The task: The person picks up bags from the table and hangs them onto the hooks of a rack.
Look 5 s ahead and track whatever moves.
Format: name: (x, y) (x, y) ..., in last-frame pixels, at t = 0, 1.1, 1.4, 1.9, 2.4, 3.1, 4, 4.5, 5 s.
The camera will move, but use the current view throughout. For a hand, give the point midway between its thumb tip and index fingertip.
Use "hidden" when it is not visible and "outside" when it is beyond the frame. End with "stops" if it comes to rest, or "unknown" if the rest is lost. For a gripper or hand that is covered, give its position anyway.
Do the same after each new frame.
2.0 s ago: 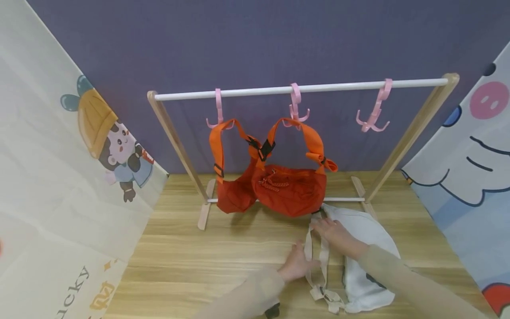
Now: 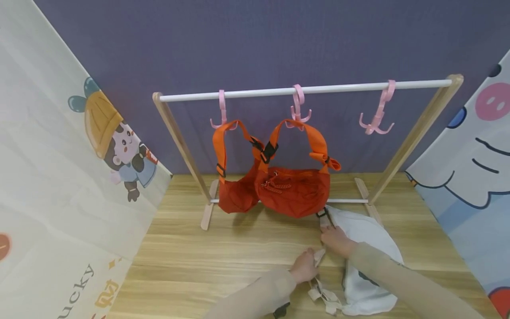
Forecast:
white waist bag with beige strap: (371, 262) (364, 270) (363, 272) (361, 275) (357, 274) (349, 270) (336, 263) (331, 252) (329, 237)
left hand: (319, 266) (317, 251) (316, 247) (315, 238) (314, 229) (315, 214) (326, 200) stops
right hand: (331, 244) (336, 236) (335, 233) (334, 226) (337, 214) (341, 201) (341, 191) (346, 189) (355, 189)

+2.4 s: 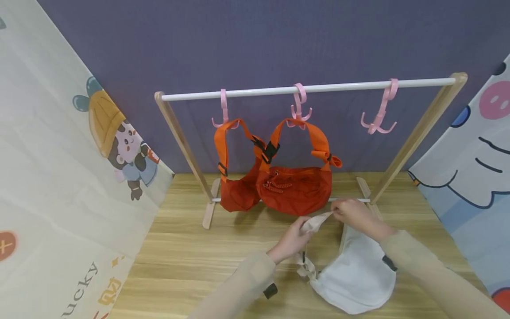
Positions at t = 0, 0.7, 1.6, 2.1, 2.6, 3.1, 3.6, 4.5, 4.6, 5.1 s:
white waist bag with beige strap: (359, 275) (350, 271) (337, 263) (332, 252) (329, 237) (335, 242) (340, 227) (359, 207) (360, 207) (369, 197)
left hand: (315, 228) (317, 213) (327, 199) (328, 197) (328, 196) (333, 192) (342, 177) (360, 145) (362, 142) (370, 128)
right hand: (338, 214) (342, 201) (342, 191) (347, 189) (356, 189) (367, 182) (380, 169) (408, 138) (411, 134) (418, 117)

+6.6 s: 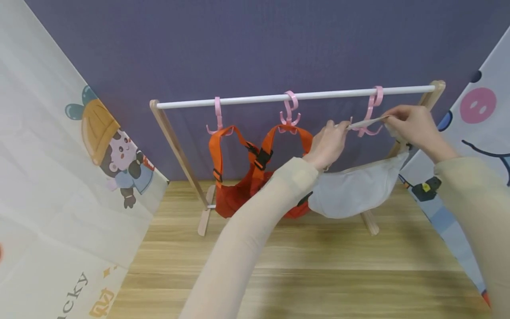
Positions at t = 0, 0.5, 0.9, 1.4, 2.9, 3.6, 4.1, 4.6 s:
white waist bag with beige strap: (354, 191) (353, 192) (352, 189) (352, 191) (350, 199) stops
left hand: (354, 127) (354, 127) (354, 124) (352, 125) (351, 138) (351, 143) (347, 147) (341, 152)
right hand: (391, 116) (389, 118) (391, 116) (390, 118) (386, 130) (384, 136) (384, 143) (386, 143)

